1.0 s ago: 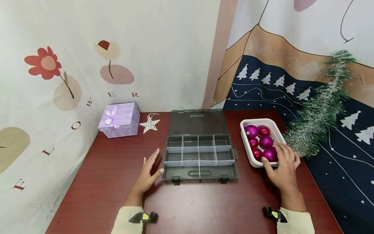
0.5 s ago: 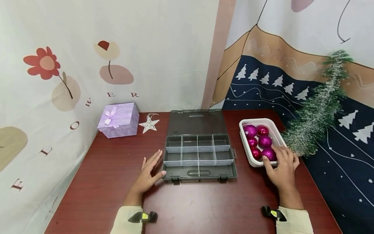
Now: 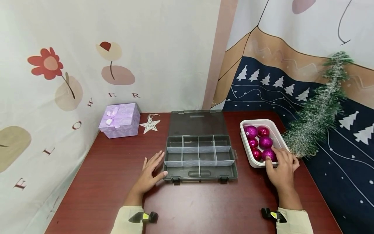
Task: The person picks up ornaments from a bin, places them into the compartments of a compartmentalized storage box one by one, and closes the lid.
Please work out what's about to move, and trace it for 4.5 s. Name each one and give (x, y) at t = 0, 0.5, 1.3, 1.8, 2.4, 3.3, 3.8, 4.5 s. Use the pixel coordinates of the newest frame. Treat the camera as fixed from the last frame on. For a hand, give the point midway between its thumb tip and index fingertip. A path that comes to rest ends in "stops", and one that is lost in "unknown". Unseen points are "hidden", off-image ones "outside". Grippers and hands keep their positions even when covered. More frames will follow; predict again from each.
magenta glitter ball ornament: (269, 155) (269, 154) (265, 144) (257, 137) (241, 134) (214, 133) (203, 134) (186, 135)
right hand: (266, 153) (266, 151) (261, 142) (252, 136) (235, 135) (208, 133) (196, 133) (180, 134)

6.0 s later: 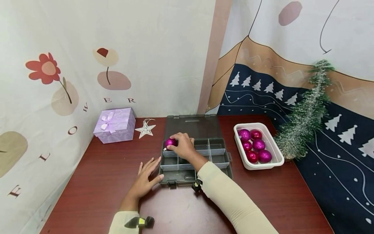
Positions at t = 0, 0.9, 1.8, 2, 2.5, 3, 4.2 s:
right hand: (163, 142) (164, 143) (187, 136) (196, 135) (213, 133) (229, 131) (244, 132)

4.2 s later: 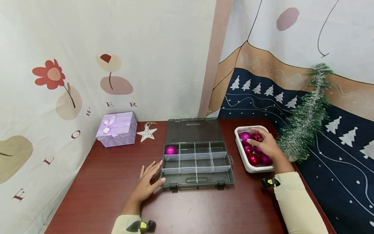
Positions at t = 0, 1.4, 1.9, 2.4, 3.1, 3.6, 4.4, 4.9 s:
magenta glitter ball ornament: (245, 138) (247, 137) (247, 131) (235, 130) (216, 130) (205, 132) (190, 140) (188, 145)
right hand: (244, 134) (244, 136) (243, 131) (232, 129) (210, 129) (200, 132) (185, 139) (181, 145)

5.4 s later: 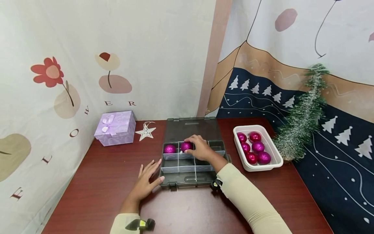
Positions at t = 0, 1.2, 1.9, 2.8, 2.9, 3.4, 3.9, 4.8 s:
right hand: (179, 147) (191, 141) (210, 141) (243, 141) (245, 141) (250, 141) (251, 142) (251, 144)

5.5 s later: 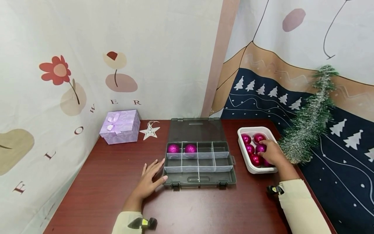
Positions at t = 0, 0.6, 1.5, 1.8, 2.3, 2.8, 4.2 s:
magenta glitter ball ornament: (261, 149) (264, 146) (261, 143) (260, 141) (260, 139) (260, 140) (253, 137)
right hand: (255, 148) (258, 145) (257, 142) (256, 141) (258, 137) (259, 137) (248, 136)

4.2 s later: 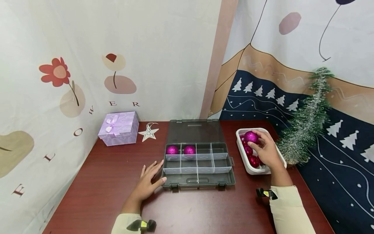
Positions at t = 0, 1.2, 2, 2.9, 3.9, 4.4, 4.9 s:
magenta glitter ball ornament: (251, 138) (221, 139) (211, 142) (205, 147) (203, 150) stops
right hand: (246, 137) (217, 139) (206, 141) (201, 145) (204, 146) (215, 142) (232, 141)

